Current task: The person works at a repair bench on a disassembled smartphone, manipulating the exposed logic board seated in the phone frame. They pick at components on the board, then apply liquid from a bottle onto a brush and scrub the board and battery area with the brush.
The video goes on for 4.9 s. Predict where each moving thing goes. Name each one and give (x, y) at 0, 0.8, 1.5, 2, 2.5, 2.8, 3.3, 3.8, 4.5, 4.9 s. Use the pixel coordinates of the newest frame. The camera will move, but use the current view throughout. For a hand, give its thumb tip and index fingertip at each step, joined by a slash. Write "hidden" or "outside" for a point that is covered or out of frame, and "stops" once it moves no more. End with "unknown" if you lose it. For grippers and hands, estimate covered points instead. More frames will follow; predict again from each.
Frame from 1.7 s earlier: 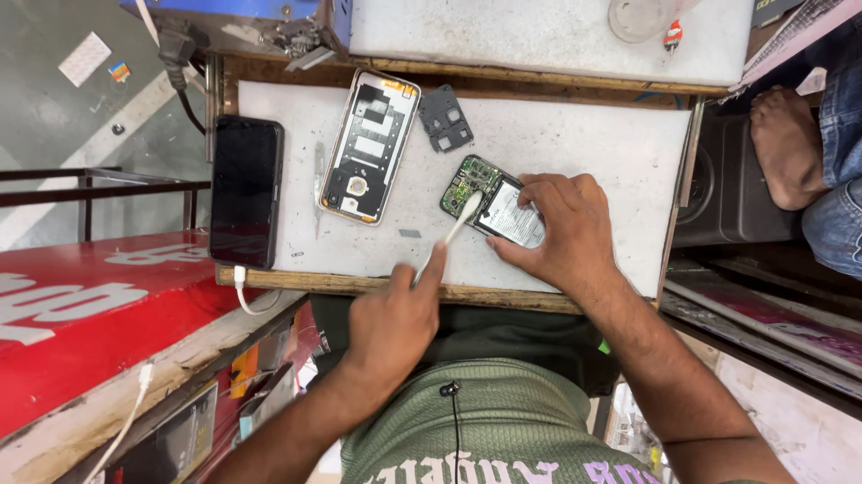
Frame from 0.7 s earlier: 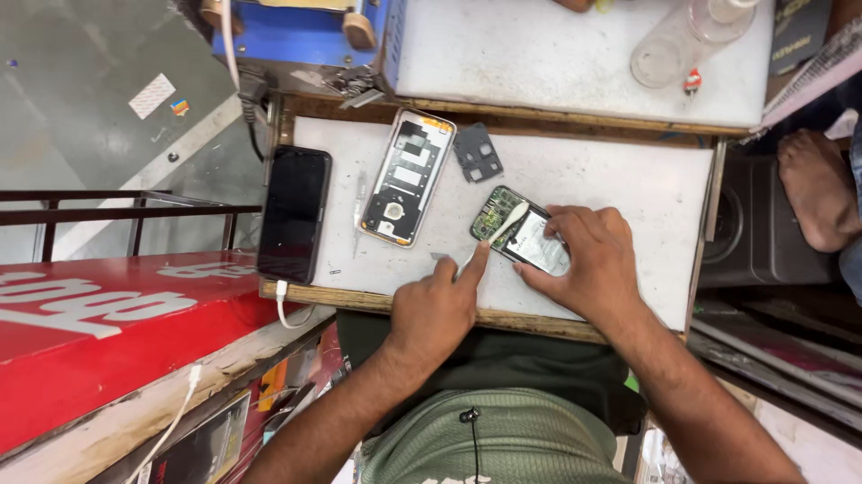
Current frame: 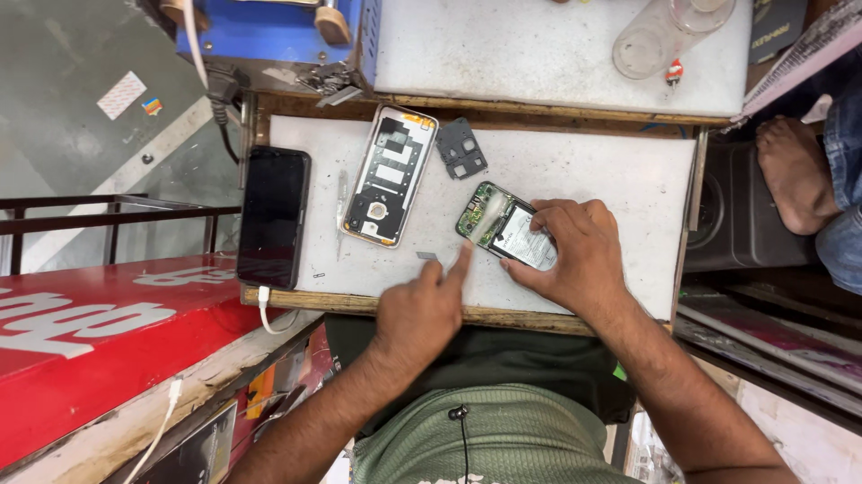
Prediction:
white toothbrush: (474, 235) (456, 246) (447, 247) (461, 223) (457, 221) (495, 254) (481, 242) (452, 237) (470, 250) (470, 246)
left hand: (448, 280)/(459, 242) (438, 297)/(445, 262) (434, 304)/(440, 270) (449, 274)/(458, 238) (446, 291)/(458, 250) (460, 295)/(471, 255) (450, 287)/(461, 247) (442, 300)/(452, 263) (452, 303)/(461, 261) (451, 299)/(459, 258)

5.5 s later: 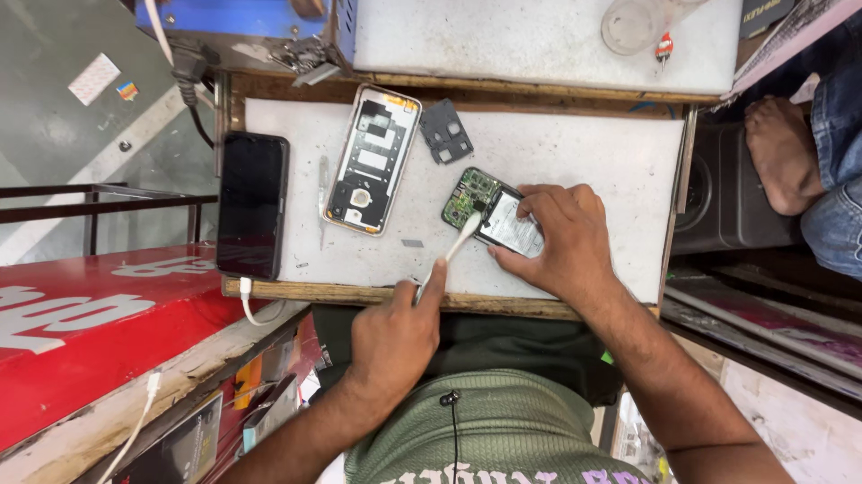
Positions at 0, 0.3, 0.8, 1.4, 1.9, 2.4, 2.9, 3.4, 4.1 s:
white toothbrush: (454, 249) (461, 235) (461, 169) (461, 41) stops
left hand: (432, 300)/(444, 257) (434, 290)/(447, 247) (458, 48)/outside (410, 256)/(409, 243) (434, 243)/(435, 229) (460, 228)/(458, 214) (459, 233)/(457, 221) (456, 234)/(455, 224) (444, 242)/(447, 228)
right hand: (498, 250)/(522, 217) (500, 251)/(524, 216) (501, 260)/(512, 215) (496, 261)/(494, 214) (493, 260)/(499, 216) (489, 262)/(501, 220) (485, 267)/(499, 223) (485, 264)/(499, 219) (495, 256)/(498, 215)

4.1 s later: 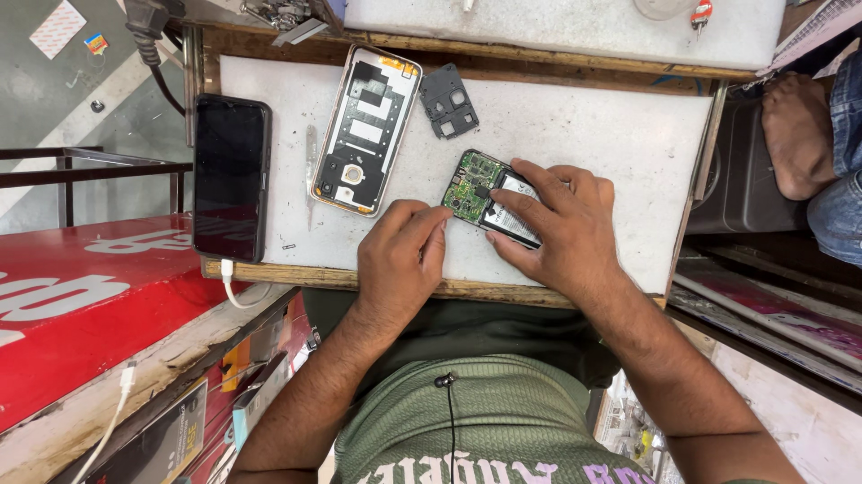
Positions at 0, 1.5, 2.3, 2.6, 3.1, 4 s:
phone frame with green logic board and battery: (505, 203) (510, 203) (512, 200) (510, 203) (521, 174) (506, 191)
left hand: (440, 225)/(444, 209) (447, 219)/(460, 200) (437, 211)/(444, 198) (428, 210)/(427, 200) (408, 208)/(410, 195) (501, 166)/(507, 148)
right hand: (493, 239)/(498, 196) (497, 237)/(500, 195) (498, 234)/(505, 180) (496, 238)/(500, 158) (560, 177)/(560, 144) (531, 195)/(515, 176)

